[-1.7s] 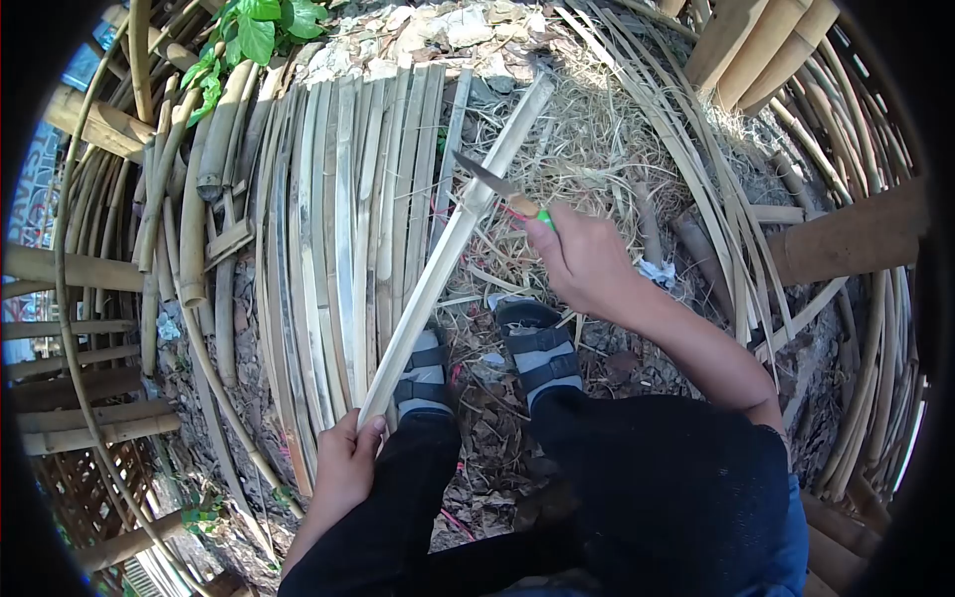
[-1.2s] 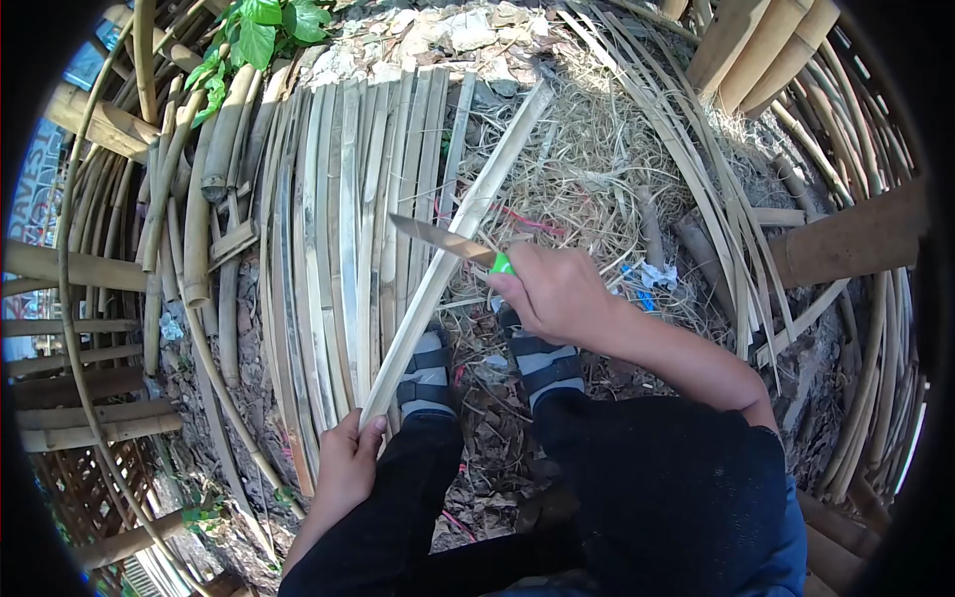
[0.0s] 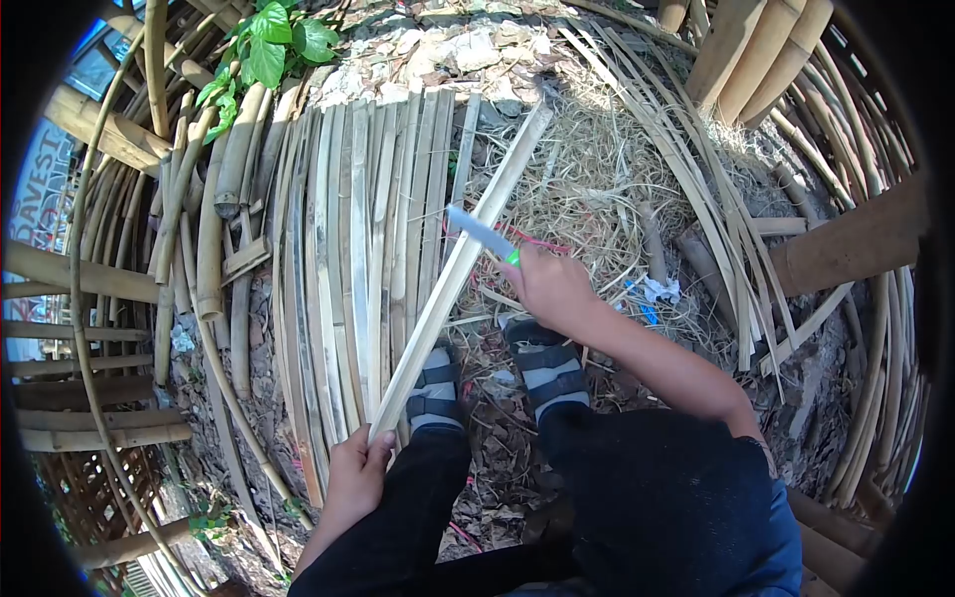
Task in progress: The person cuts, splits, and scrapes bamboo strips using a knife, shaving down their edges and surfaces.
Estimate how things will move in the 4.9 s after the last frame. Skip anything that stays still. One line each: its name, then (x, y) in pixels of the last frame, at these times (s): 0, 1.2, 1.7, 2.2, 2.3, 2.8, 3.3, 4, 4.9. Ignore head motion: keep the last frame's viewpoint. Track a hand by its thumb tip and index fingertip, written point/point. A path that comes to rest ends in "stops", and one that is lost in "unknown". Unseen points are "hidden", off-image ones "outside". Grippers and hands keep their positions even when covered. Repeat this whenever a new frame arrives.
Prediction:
green-handled knife: (500, 248) (514, 244) (486, 342) (486, 289) (481, 277) (407, 295) (546, 181) (422, 338) (440, 339)
long pale bamboo strip: (458, 269) (458, 274) (412, 367) (323, 271) (299, 245) (151, 153) hidden (408, 248) (453, 271)
left hand: (387, 433)/(388, 450) (397, 424)/(396, 444) (394, 433)/(376, 422) (169, 388)/(160, 344) (170, 375)/(164, 339) (136, 189)/(188, 150) (51, 227)/(90, 233) (405, 349)/(414, 334) (425, 343)/(438, 370)
right hand: (500, 273)/(529, 271) (512, 257)/(518, 263) (501, 324)/(465, 302) (496, 293)/(494, 270) (486, 286)/(487, 260) (375, 322)/(389, 270) (544, 115)/(499, 189) (430, 359)/(453, 344) (442, 356)/(471, 343)

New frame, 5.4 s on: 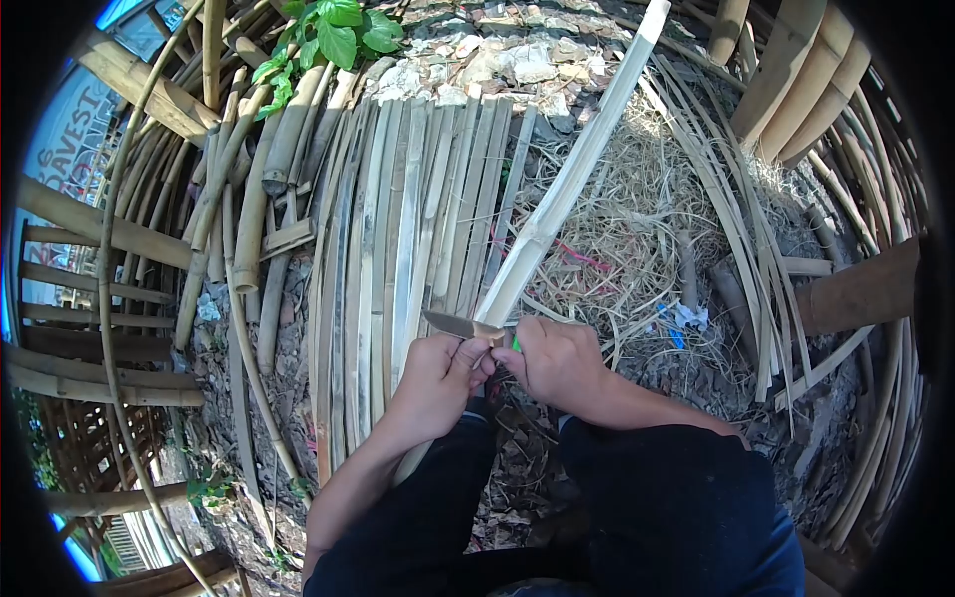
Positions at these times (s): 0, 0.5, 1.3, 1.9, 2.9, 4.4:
green-handled knife: (497, 336) (501, 338) (501, 351) (503, 352) (498, 363) (497, 378)
long pale bamboo strip: (515, 275) (516, 280) (518, 282) (522, 280) (520, 292) (523, 314)
left hand: (486, 335)/(489, 365) (486, 341)/(491, 367) (487, 352)/(491, 377) (486, 352)/(486, 381) (480, 357)/(484, 384) (452, 352)/(482, 389)
right hand: (496, 354)/(529, 343) (497, 356)/(532, 342) (499, 369)/(531, 367) (502, 368)/(533, 378) (508, 372)/(524, 401) (506, 383)/(530, 417)

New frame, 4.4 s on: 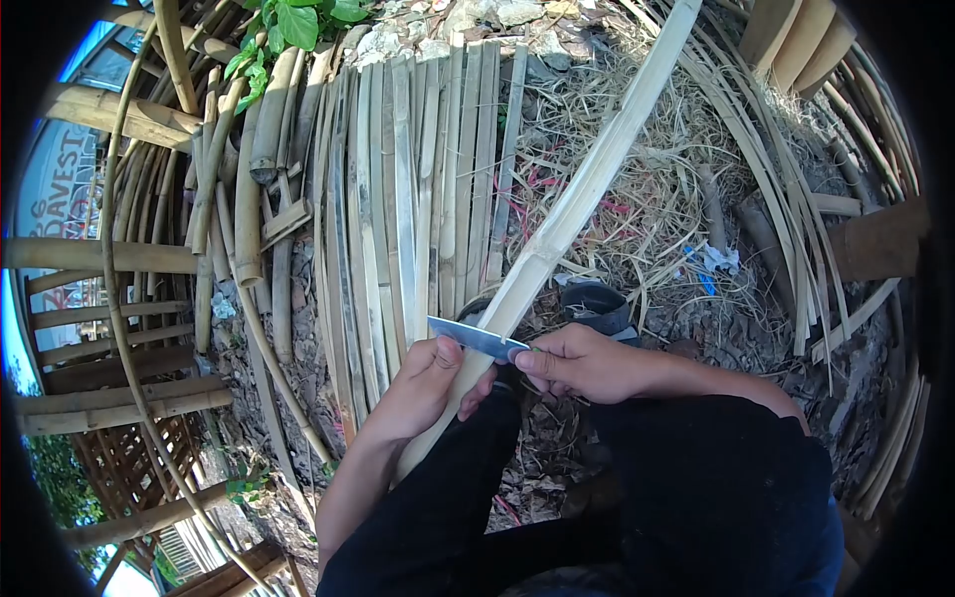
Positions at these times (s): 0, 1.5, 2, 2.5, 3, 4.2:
green-handled knife: (507, 351) (503, 365) (503, 360) (506, 346) (497, 372) (479, 364)
left hand: (449, 329)/(492, 365) (452, 333)/(503, 372) (455, 323)/(500, 379) (439, 319)/(486, 392) (475, 382)/(489, 387) (480, 379)/(485, 387)
right hand: (517, 357)/(549, 391) (509, 361)/(505, 402) (511, 361)/(508, 401) (516, 353)/(543, 393) (500, 373)/(540, 408) (476, 362)/(503, 402)

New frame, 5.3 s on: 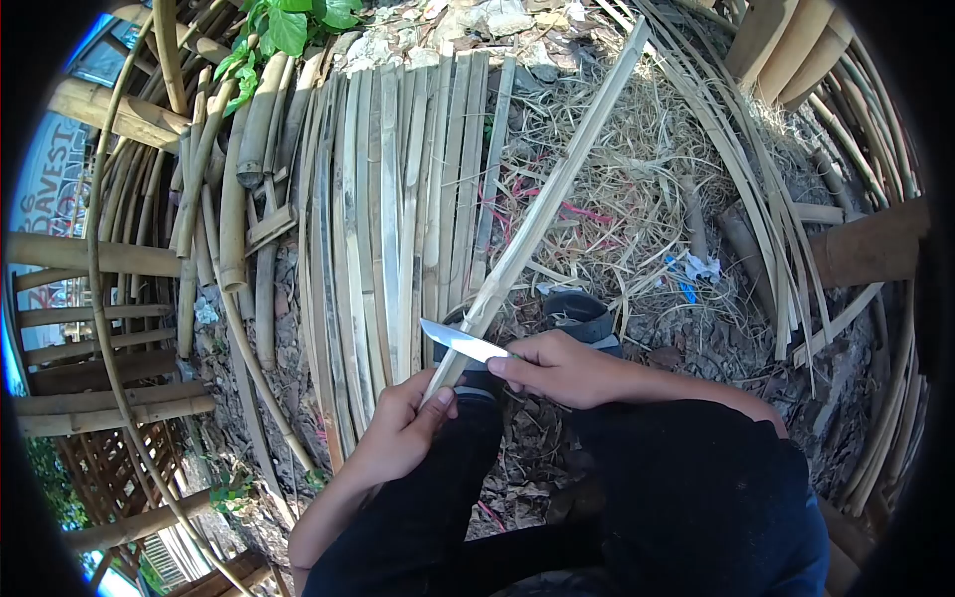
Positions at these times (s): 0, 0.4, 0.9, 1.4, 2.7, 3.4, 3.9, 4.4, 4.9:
green-handled knife: (494, 355) (486, 359) (514, 322) (511, 313) (492, 306) (515, 267) (479, 303) (521, 265) (514, 254)
long pale bamboo strip: (516, 257) (546, 256) (545, 247) (498, 233) (506, 225) (504, 223) (500, 225) stops
left hand: (450, 390)/(463, 393) (461, 391)/(469, 405) (451, 398)/(466, 401) (424, 389)/(445, 386) (431, 390)/(438, 398) (428, 390)/(436, 403) (431, 393)/(441, 403) (425, 392)/(432, 411) (426, 392)/(432, 409)
right hand: (492, 366)/(522, 389) (490, 374)/(513, 367) (518, 331)/(546, 337) (516, 341)/(544, 327) (490, 324)/(527, 320) (515, 283)/(549, 296) (482, 319)/(511, 305) (520, 278)/(550, 271) (515, 270)/(552, 259)

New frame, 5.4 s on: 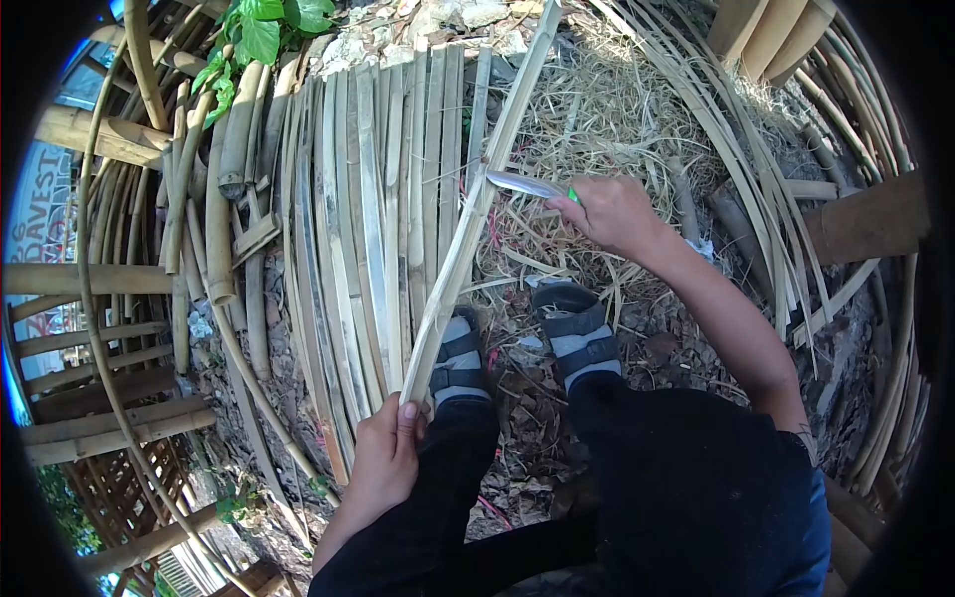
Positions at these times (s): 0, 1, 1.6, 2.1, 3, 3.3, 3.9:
green-handled knife: (554, 191) (574, 130) (550, 137) (605, 72) (549, 127) (602, 76) (551, 110)
long pale bamboo strip: (469, 227) (488, 219) (493, 207) (498, 205) (485, 206) (491, 209) (487, 203)
left hand: (409, 402)/(420, 419) (415, 408)/(425, 424) (416, 407)/(426, 425) (413, 419)/(419, 439) stops
right hand: (547, 207)/(580, 205) (574, 140)/(599, 155) (546, 150)/(579, 159) (604, 73)/(622, 99) (546, 142)/(585, 158) (593, 84)/(623, 111) (550, 113)/(583, 140)

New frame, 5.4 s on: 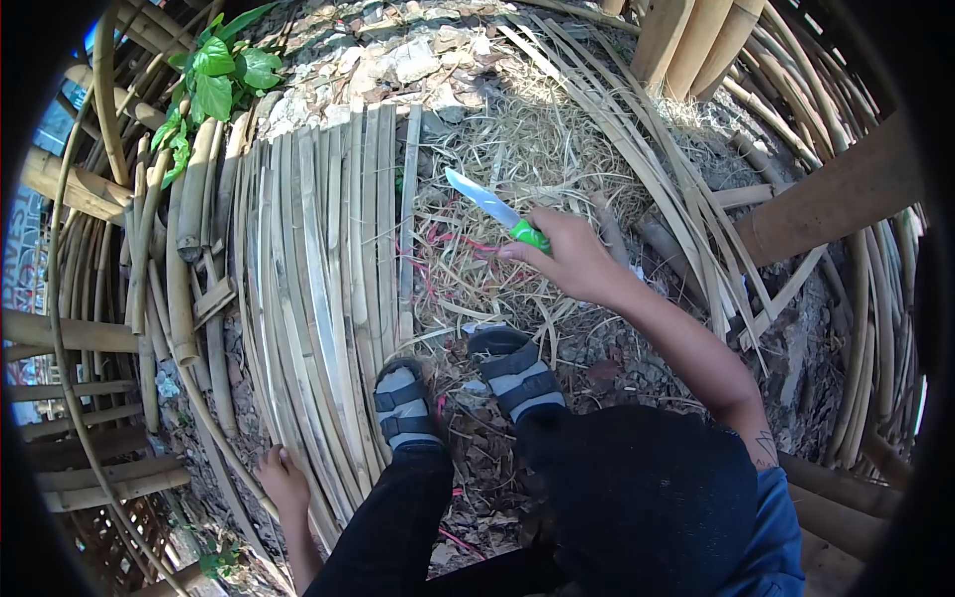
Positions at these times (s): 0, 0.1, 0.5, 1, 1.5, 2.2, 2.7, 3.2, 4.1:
green-handled knife: (507, 218) (442, 310) (376, 375) (379, 343) (381, 344) (368, 352) (386, 352) (405, 352) hidden
long pale bamboo strip: (252, 316) (260, 373) stops
short thick bamboo piece: (612, 231) (612, 231) (612, 231) (600, 237) (607, 235) (368, 316) (298, 383) (352, 365) (348, 360)
left hand: (279, 448)/(278, 450) (304, 420)/(294, 404) (358, 352)/(376, 355) (382, 331)/(380, 322) (382, 334)/(378, 329) (363, 336)/(364, 333) (408, 344)/(406, 338) (407, 341)/(403, 337) (413, 345)/(411, 337)
right hand: (506, 257)/(532, 243) (442, 349)/(461, 328) (434, 382)/(452, 356) (610, 266)/(629, 256) (625, 247)/(616, 261) (472, 310)/(460, 315) (411, 378)/(416, 329) (439, 368)/(460, 341) (443, 364)/(468, 336)

